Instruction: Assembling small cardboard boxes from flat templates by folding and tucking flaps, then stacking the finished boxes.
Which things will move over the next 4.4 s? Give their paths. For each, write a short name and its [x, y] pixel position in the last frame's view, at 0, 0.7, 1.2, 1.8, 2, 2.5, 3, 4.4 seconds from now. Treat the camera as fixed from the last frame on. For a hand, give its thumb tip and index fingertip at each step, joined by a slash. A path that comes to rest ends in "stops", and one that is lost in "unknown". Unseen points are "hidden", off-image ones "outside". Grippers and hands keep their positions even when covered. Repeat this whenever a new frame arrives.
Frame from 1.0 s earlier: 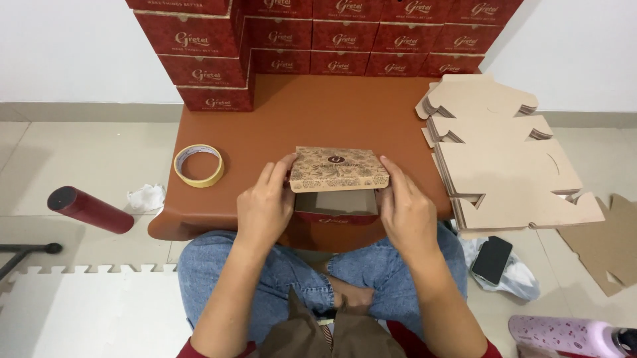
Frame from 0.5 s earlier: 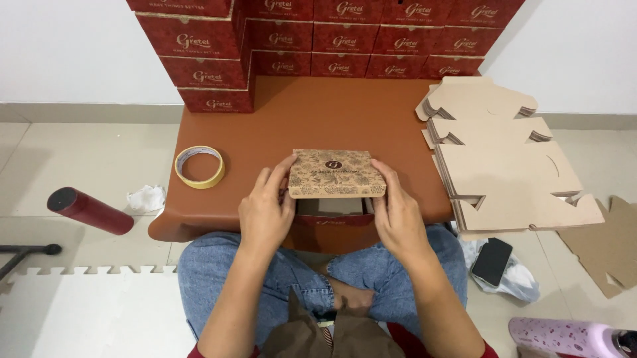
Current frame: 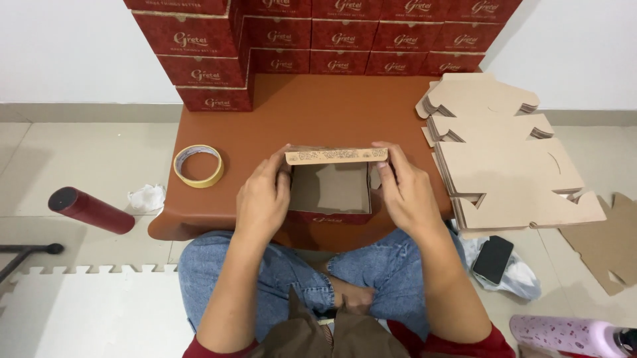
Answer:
red cardboard box with patterned tan lid: [333, 185] [334, 180] [335, 176] [334, 170] [334, 169] [335, 175] [338, 164] [337, 170]
left hand: [282, 174]/[292, 147] [287, 184]/[285, 149] [287, 191]/[298, 159] [289, 180]/[288, 140] [289, 184]/[293, 153] [303, 201]/[304, 175] [311, 183]/[311, 171] [313, 186]/[315, 174]
right hand: [385, 165]/[371, 145] [379, 190]/[372, 159] [383, 191]/[370, 178] [381, 185]/[369, 175] [382, 186]/[370, 177] [375, 195]/[370, 181] [374, 186]/[371, 179] [373, 186]/[370, 178]

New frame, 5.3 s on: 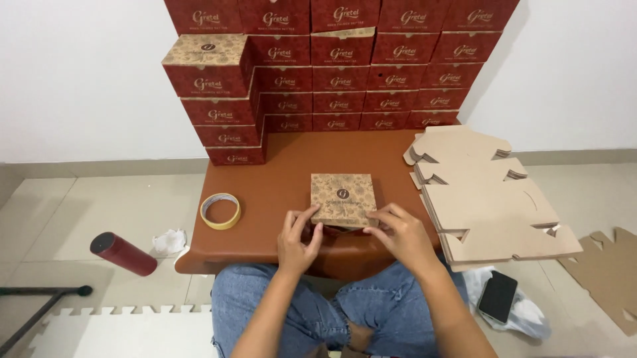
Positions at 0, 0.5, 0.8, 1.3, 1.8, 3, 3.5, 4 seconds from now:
red cardboard box with patterned tan lid: [342, 202] [344, 195] [344, 193] [345, 195] [346, 198] [239, 58] [198, 30] [199, 29]
left hand: [320, 226]/[318, 208] [322, 227]/[319, 208] [322, 227]/[323, 206] [322, 228]/[322, 205] [321, 228]/[320, 222] [211, 102]/[194, 74] [173, 58]/[161, 35] [201, 93]/[164, 56]
right hand: [369, 231]/[368, 218] [375, 227]/[367, 217] [379, 228]/[369, 214] [377, 229]/[370, 221] [378, 233]/[370, 224] [290, 108]/[299, 70] [243, 70]/[236, 30] [264, 114]/[266, 70]

